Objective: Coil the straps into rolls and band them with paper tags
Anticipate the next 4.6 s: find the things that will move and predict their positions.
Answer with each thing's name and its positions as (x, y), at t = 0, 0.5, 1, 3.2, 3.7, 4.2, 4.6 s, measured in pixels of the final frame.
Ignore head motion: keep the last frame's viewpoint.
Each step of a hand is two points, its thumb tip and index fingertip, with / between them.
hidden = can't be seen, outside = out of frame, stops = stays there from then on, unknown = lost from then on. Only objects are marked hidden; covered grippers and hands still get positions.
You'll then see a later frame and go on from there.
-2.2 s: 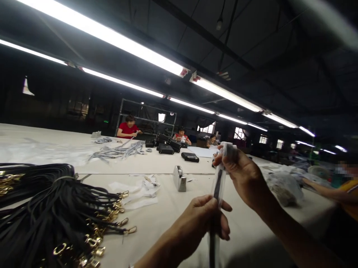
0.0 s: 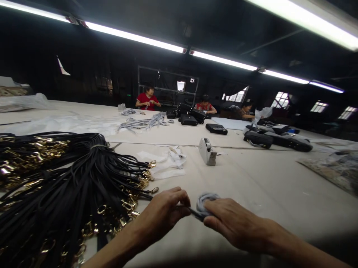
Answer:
black strap in white sleeve: (206, 204) (211, 215) (207, 204) hidden hidden (181, 175) (176, 171)
paper tag strip: hidden hidden hidden hidden (177, 145) (184, 153) (183, 174)
left hand: (188, 210)/(189, 211) (202, 216)/(196, 214) (201, 210)/(199, 205) unknown
right hand: (207, 219)/(213, 224) (217, 184)/(216, 225) (208, 176)/(215, 212) (173, 151)/(175, 150) (178, 146)/(180, 147) (186, 155)/(187, 154) (187, 172)/(189, 176)

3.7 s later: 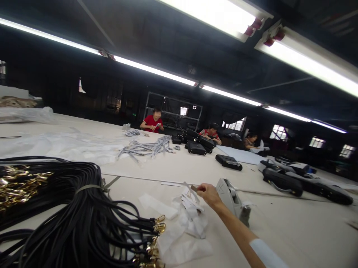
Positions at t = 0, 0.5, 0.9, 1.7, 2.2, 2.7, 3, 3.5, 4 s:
black strap in white sleeve: hidden (215, 263) (212, 261) (211, 256) (217, 267) outside outside outside outside
paper tag strip: (194, 188) (212, 209) (222, 264) outside (207, 261) outside outside outside outside
right hand: (195, 189)/(197, 191) (217, 215)/(214, 211) (231, 264)/outside outside outside outside outside outside outside

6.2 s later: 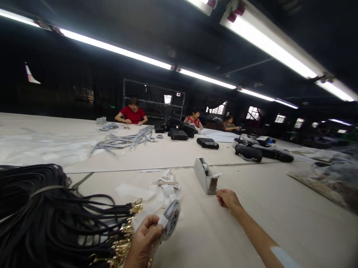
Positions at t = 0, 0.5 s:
black strap in white sleeve: (171, 219) (164, 214)
right hand: (213, 186)/(213, 190) (163, 222)/(173, 226)

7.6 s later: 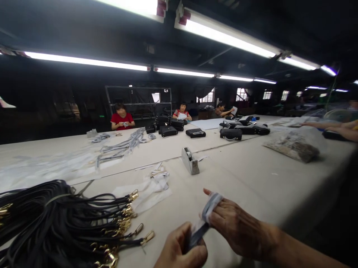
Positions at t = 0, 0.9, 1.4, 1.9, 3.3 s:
black strap in white sleeve: (208, 212) (218, 178) (217, 220) (216, 172) (193, 163)
right hand: (214, 226)/(206, 231) (218, 174)/(209, 177) (221, 221)/(225, 231) (218, 161)/(204, 162) (195, 150)/(185, 150)

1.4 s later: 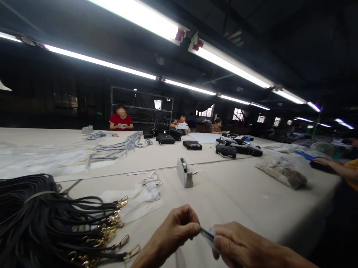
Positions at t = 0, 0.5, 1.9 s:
black strap in white sleeve: (210, 236) (213, 186) (193, 174)
left hand: (204, 229)/(197, 226) (216, 203)/(221, 212) (193, 199)/(191, 199)
right hand: (215, 238)/(217, 249) (217, 175)/(204, 174) (198, 161)/(187, 161)

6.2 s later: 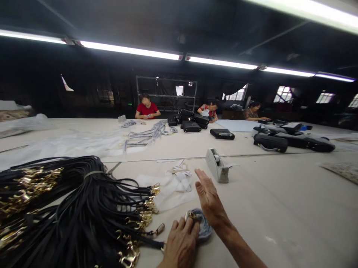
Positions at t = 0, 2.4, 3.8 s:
black strap in white sleeve: (200, 225) hidden (189, 206)
paper tag strip: hidden (184, 176) (181, 206)
right hand: (195, 187)/(194, 175) (189, 174)/(191, 173) (187, 211)/(189, 217)

